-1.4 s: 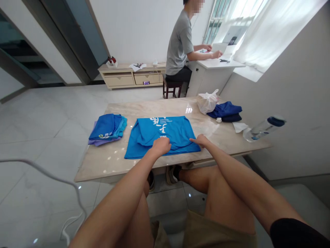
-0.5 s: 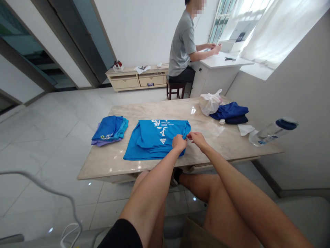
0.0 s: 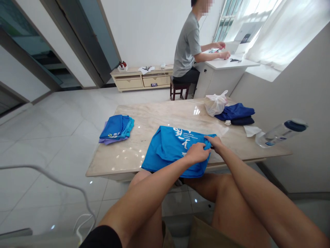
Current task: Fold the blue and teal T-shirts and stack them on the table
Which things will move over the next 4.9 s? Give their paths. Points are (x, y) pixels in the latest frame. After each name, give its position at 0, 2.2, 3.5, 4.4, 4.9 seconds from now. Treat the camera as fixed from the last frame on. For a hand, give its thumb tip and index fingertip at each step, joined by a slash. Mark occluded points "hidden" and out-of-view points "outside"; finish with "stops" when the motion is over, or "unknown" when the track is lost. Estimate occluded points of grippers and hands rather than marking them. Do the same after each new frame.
cyan-blue T-shirt with white calligraphy: (178, 150) (171, 151) (169, 133) (169, 134) (167, 146)
left hand: (210, 149)/(207, 154) (161, 151)/(158, 150) (160, 129)/(157, 131) (154, 125)/(151, 129) (151, 138)/(151, 134)
right hand: (204, 136)/(205, 138) (189, 140)/(189, 143) (182, 125)/(184, 128) (183, 120)/(189, 124) (190, 132)/(189, 130)

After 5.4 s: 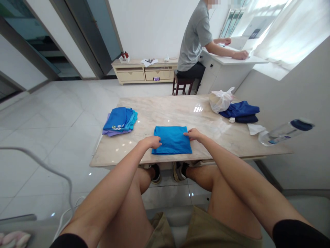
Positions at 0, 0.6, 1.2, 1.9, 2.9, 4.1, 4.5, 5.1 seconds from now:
cyan-blue T-shirt with white calligraphy: (172, 140) (177, 140) (205, 146) (227, 142) (232, 138) stops
royal blue Yantai Marathon T-shirt: (118, 119) (118, 119) (118, 119) (118, 119) (118, 119) (119, 118) (118, 117) (172, 129)
left hand: (163, 145)/(160, 143) (170, 142)/(165, 140) (189, 143)/(184, 142) (182, 142)/(177, 140) (181, 143)/(177, 142) (122, 125)/(118, 122) (120, 122)/(121, 125) (161, 108)/(160, 115)

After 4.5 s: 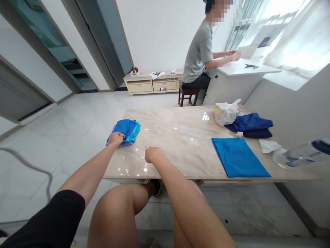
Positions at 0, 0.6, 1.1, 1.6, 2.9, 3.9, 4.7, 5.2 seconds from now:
royal blue Yantai Marathon T-shirt: (123, 130) (172, 144) (176, 130) (175, 142) (178, 147) (172, 161) (171, 170) (171, 162)
left hand: (123, 135)/(123, 137) (158, 125)/(158, 131) (174, 137)/(167, 131) (167, 133)/(167, 135) (162, 138)/(164, 139) (158, 150)/(155, 150) (174, 145)/(174, 136) (171, 135)/(171, 137)
right hand: (146, 159)/(145, 156) (173, 141)/(173, 136) (178, 132)/(175, 129) (176, 135)/(178, 139) (192, 131)/(192, 126) (197, 125)/(199, 131) (172, 140)/(180, 147) (171, 148)/(176, 147)

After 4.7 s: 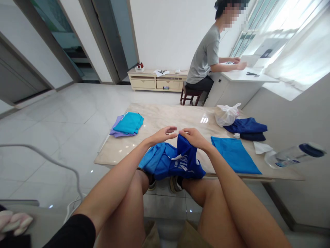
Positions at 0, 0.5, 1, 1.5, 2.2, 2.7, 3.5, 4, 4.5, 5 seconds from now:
royal blue Yantai Marathon T-shirt: (173, 160) (173, 153) (166, 151) (165, 128) (90, 182) (81, 191) (179, 171) (183, 202) (177, 161) (170, 149)
left hand: (179, 136)/(178, 130) (176, 127)/(175, 130) (149, 122)/(148, 129) (59, 44)/(45, 66) (58, 74)/(90, 98) unknown
right hand: (178, 131)/(183, 139) (175, 139)/(179, 139) (186, 139)/(189, 140) (253, 89)/(252, 60) (150, 153)/(148, 134) (142, 160)/(146, 162) outside/(314, 123) outside/(310, 150) (229, 134)/(224, 134) (185, 148)/(188, 141)

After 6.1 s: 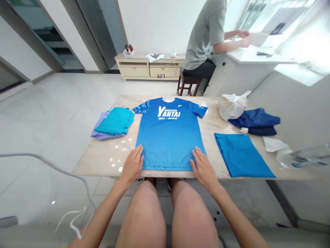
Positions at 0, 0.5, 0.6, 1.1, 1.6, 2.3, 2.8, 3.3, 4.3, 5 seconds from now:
royal blue Yantai Marathon T-shirt: (170, 131) (169, 139) (169, 139) (171, 139) (171, 145) (170, 141) (170, 147) (173, 154) (169, 147) (169, 147)
left hand: (143, 155)/(144, 146) (144, 153)/(146, 146) (149, 147)/(148, 139) (151, 142)/(148, 132) (149, 153)/(150, 147) (148, 154)/(149, 145) (152, 161)/(151, 156) (172, 149)/(166, 147) (167, 156)/(163, 152) (168, 157)/(165, 153)
right hand: (190, 158)/(190, 148) (194, 155)/(193, 148) (189, 149)/(190, 140) (187, 146)/(191, 137) (190, 152)/(193, 145) (189, 153)/(193, 144) (191, 153)/(192, 148) (187, 148)/(187, 143) (179, 150)/(180, 147) (178, 151)/(179, 147)

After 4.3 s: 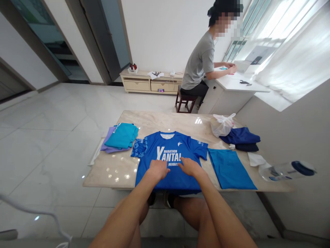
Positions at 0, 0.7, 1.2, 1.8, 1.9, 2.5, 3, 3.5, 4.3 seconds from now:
left hand: (169, 169)/(165, 166) (169, 170)/(166, 166) (169, 170)/(166, 166) (170, 171)/(167, 167) (170, 172)/(168, 167) (158, 173)/(157, 160) (156, 170)/(152, 168) (154, 164)/(152, 162) (158, 162)/(157, 160)
right hand: (179, 164)/(179, 161) (177, 165)/(178, 161) (179, 164)/(180, 160) (184, 163)/(186, 161) (185, 163)/(187, 160) (183, 164)/(184, 159) (186, 165)/(188, 165) (200, 158)/(203, 153) (206, 154)/(206, 152)

